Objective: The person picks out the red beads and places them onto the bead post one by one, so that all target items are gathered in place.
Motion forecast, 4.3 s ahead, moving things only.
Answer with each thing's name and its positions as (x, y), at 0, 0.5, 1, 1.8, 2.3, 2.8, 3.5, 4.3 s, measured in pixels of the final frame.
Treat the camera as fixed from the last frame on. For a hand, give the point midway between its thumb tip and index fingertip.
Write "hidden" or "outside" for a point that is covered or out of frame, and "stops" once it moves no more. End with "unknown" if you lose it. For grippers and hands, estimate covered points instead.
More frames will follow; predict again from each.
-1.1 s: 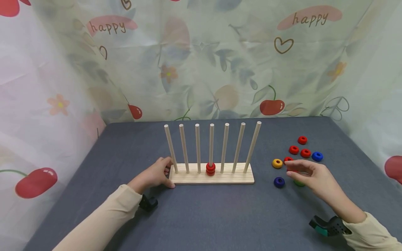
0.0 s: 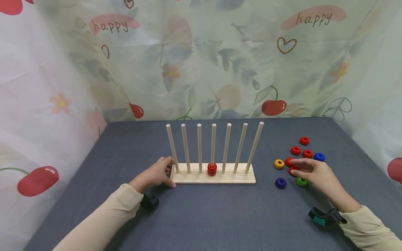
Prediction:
red wooden bead: (293, 171) (293, 171) (293, 172) (293, 173) (293, 173) (295, 171) (296, 166) (295, 162)

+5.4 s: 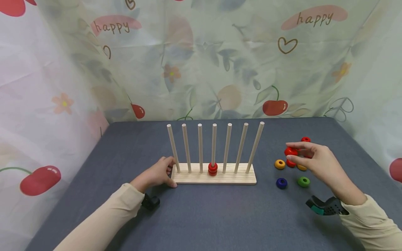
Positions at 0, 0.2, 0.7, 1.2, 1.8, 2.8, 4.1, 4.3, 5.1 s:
red wooden bead: (291, 152) (290, 151) (288, 147) (288, 144) (286, 140) (284, 137) (269, 134) (266, 135) (254, 131)
right hand: (283, 150) (281, 149) (280, 146) (280, 143) (279, 140) (277, 136) (264, 134) (260, 135) (248, 132)

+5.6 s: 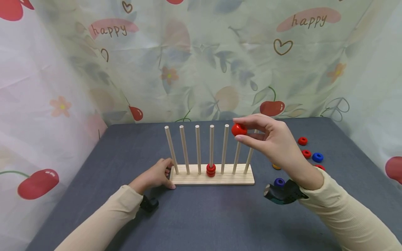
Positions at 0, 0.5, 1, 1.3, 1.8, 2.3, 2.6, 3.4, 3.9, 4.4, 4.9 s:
red wooden bead: (239, 130) (230, 125) (224, 118) (220, 116) (217, 119) (215, 122) (214, 123) (213, 124) (211, 134) (211, 163) (211, 163)
right hand: (235, 130) (226, 126) (220, 119) (217, 117) (213, 121) (210, 122) stops

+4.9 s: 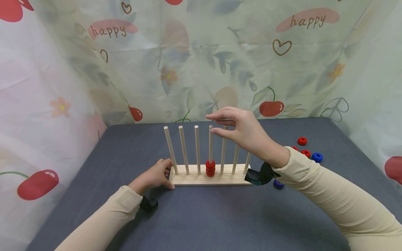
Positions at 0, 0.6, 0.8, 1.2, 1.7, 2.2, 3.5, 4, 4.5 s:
right hand: (209, 126) (220, 129) (226, 130) (237, 136) (252, 141) (262, 145) (280, 148) stops

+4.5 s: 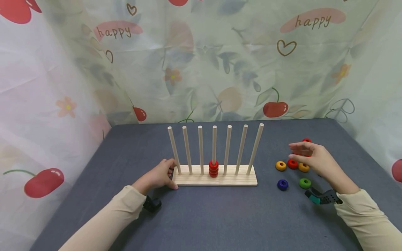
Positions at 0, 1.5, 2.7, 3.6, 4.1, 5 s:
red wooden bead: (293, 164) (292, 164) (293, 163) (295, 157) (295, 154) (293, 153)
right hand: (284, 150) (285, 159) (285, 162) (287, 154) (286, 152) (285, 152)

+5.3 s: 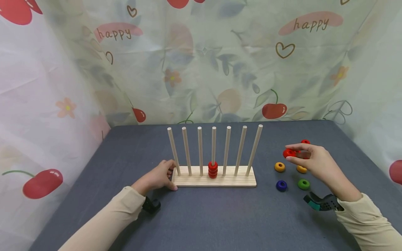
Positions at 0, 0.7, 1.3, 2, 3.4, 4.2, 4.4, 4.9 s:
red wooden bead: (290, 154) (283, 154) (277, 158) (269, 161) (254, 154) (247, 143) (246, 140) (241, 135)
right hand: (281, 153) (276, 153) (271, 157) (263, 159) (249, 154) (244, 143) (243, 141) (237, 136)

